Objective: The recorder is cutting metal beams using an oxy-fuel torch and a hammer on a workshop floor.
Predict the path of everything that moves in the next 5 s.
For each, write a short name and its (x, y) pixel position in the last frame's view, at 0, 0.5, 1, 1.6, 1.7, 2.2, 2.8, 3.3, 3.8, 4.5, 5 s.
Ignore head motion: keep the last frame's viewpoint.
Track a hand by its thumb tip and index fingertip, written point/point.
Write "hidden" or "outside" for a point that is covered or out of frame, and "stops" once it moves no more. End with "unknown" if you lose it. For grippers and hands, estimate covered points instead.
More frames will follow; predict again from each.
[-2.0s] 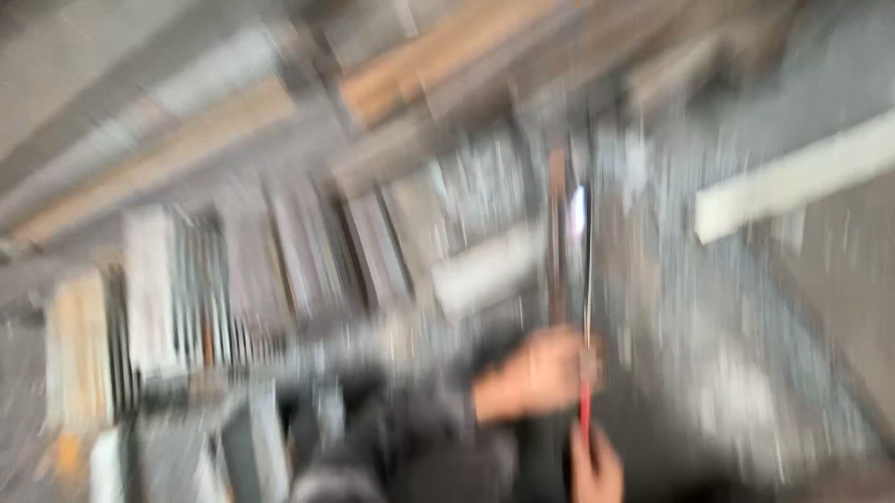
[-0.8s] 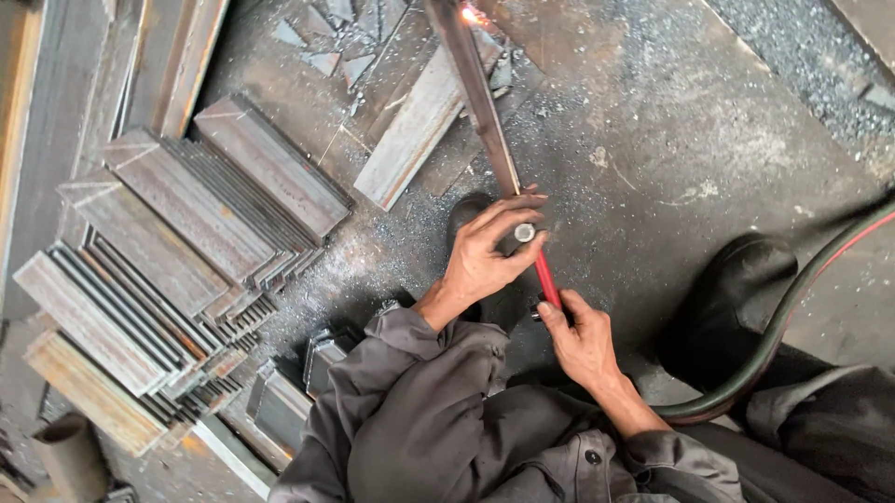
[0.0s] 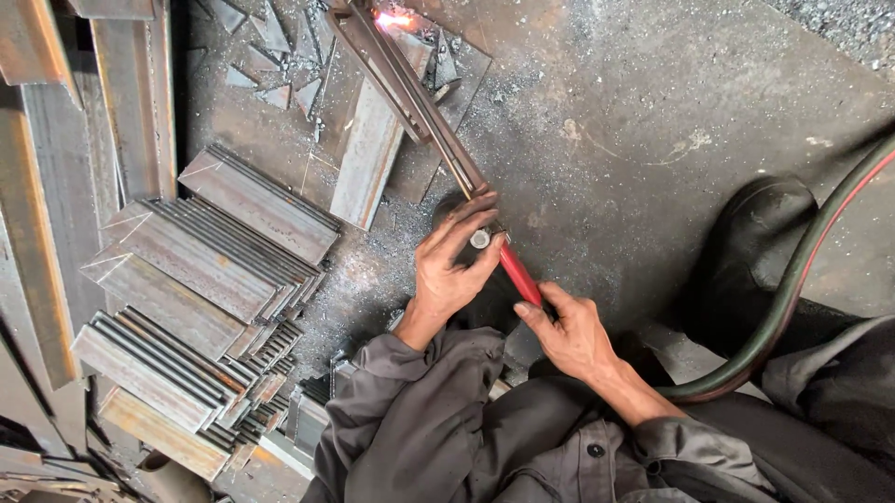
oxy-fuel cutting torch with red handle: (471, 196) (472, 198) (477, 208) (491, 213) (490, 219) (482, 215) (473, 191) (474, 190) (473, 194) stops
left hand: (502, 239)/(493, 214) (503, 245)/(493, 217) (502, 250)/(492, 233) (508, 277)/(495, 260) (506, 287)/(494, 270) (495, 278)/(481, 256) (506, 239)/(494, 219) (504, 236)/(490, 219) (506, 243)/(488, 224) (507, 245)/(483, 230) (507, 245)/(482, 232)
right hand: (520, 307)/(528, 293) (518, 312)/(525, 295) (520, 319)/(529, 308) (529, 261)/(532, 250) (525, 253)/(528, 242) (531, 270)/(534, 262) (525, 306)/(535, 295) (522, 307)/(530, 294) (520, 311)/(530, 301) stops

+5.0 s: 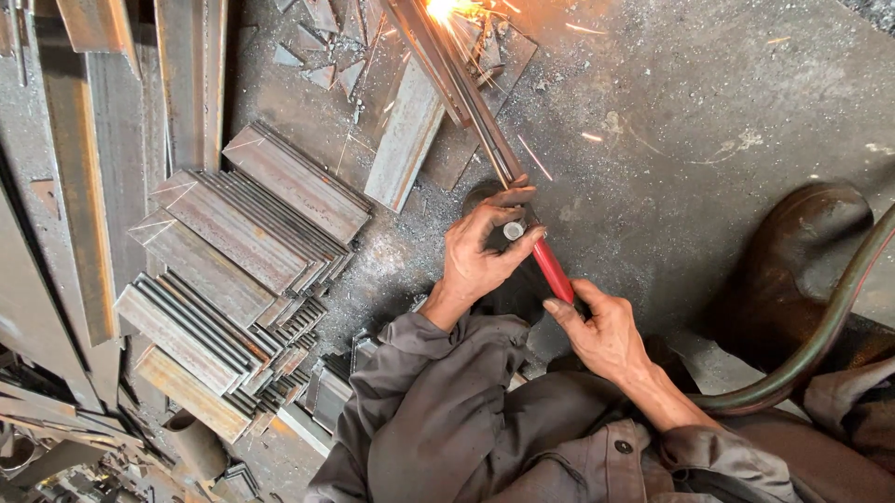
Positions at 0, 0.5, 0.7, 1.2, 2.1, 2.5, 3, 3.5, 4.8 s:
right hand: (551, 304)/(559, 291) (549, 305)/(560, 295) (549, 306)/(558, 293) (549, 307)/(557, 294) (549, 310)/(558, 299) (549, 312)/(558, 303) (549, 315)/(557, 305) stops

